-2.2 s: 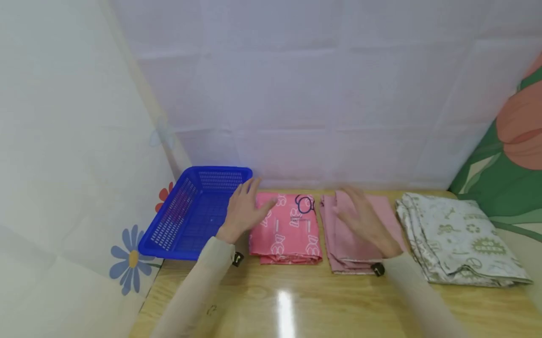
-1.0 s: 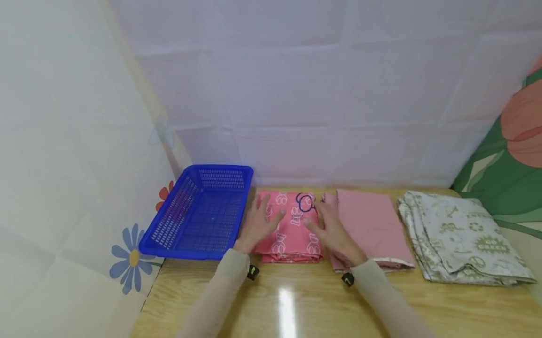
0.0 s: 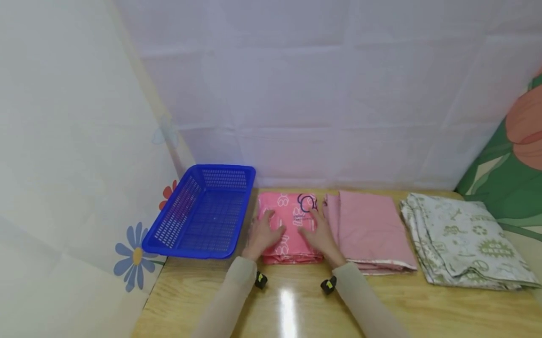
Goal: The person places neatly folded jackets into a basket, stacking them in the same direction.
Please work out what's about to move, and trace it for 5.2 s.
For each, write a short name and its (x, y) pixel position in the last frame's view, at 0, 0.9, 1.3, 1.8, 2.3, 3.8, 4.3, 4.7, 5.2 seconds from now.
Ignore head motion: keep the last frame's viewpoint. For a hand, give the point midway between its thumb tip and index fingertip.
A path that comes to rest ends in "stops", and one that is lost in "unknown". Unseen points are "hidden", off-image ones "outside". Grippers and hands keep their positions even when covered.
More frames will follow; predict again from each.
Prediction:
bright pink folded jacket with cartoon print: (290, 226) (290, 223) (290, 219) (283, 211) (267, 207) (208, 199) (206, 202) (205, 204) (207, 213)
left hand: (270, 218) (273, 219) (270, 210) (263, 200) (246, 193) (188, 181) (185, 184) (185, 188) (177, 184)
right hand: (295, 216) (300, 212) (301, 206) (295, 200) (278, 196) (220, 191) (215, 194) stops

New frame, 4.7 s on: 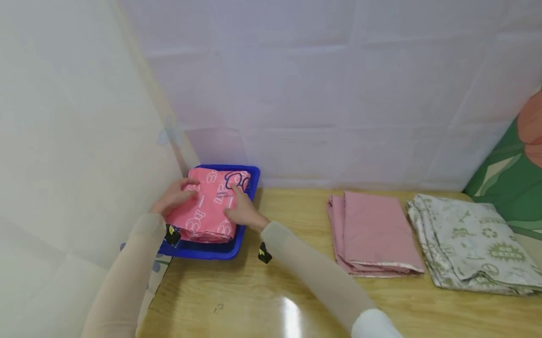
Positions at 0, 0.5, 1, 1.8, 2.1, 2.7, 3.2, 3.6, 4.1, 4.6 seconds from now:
left hand: (190, 188) (183, 185) (188, 183) (210, 177) (219, 177) (243, 177) (270, 180) (286, 181) (305, 191) (321, 199)
right hand: (219, 196) (219, 194) (218, 192) (248, 183) (262, 183) (297, 179) (322, 181) (339, 182) (363, 189) (378, 198)

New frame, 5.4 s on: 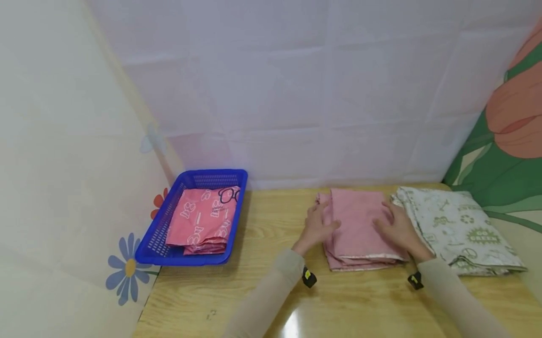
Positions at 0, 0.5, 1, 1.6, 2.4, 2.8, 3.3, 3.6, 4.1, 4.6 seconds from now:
plain light pink folded jacket: (360, 229) (360, 229) (361, 229) (360, 229) (353, 223) (343, 218) (332, 210) (323, 205) (305, 201) (281, 197)
left hand: (326, 211) (329, 213) (331, 215) (332, 218) (324, 212) (312, 206) (301, 197) (292, 190) (274, 186) (251, 182)
right hand: (370, 210) (371, 215) (371, 216) (367, 216) (361, 209) (352, 205) (345, 197) (338, 191) (320, 186) (298, 183)

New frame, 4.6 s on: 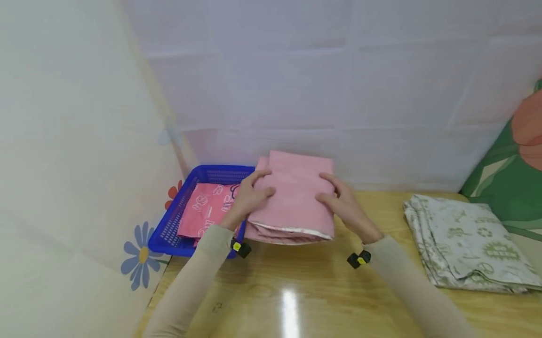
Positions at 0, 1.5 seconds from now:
plain light pink folded jacket: (293, 196) (230, 190)
left hand: (263, 180) (203, 171)
right hand: (309, 183) (247, 183)

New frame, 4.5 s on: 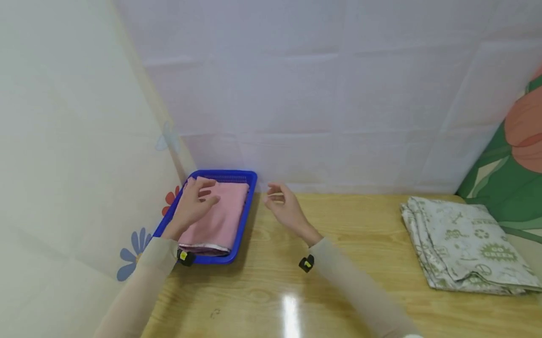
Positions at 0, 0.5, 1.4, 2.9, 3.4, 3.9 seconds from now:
left hand: (208, 190) (230, 190) (269, 190) (364, 204) (389, 224) (419, 245)
right hand: (256, 192) (300, 182) (369, 181) (466, 201) (479, 212) (477, 228)

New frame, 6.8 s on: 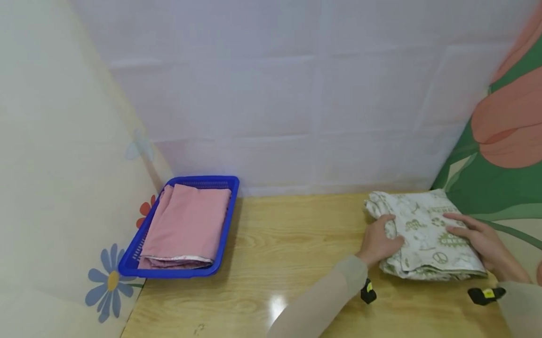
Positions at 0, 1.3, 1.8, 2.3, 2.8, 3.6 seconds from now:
white folded jacket with green print: (424, 234) (384, 215) (357, 211) (334, 206) (312, 205) hidden
left hand: (390, 226) (354, 206) (326, 200) (301, 196) (276, 193) unknown
right hand: (434, 216) (392, 198) (367, 195) (347, 192) (326, 194) unknown

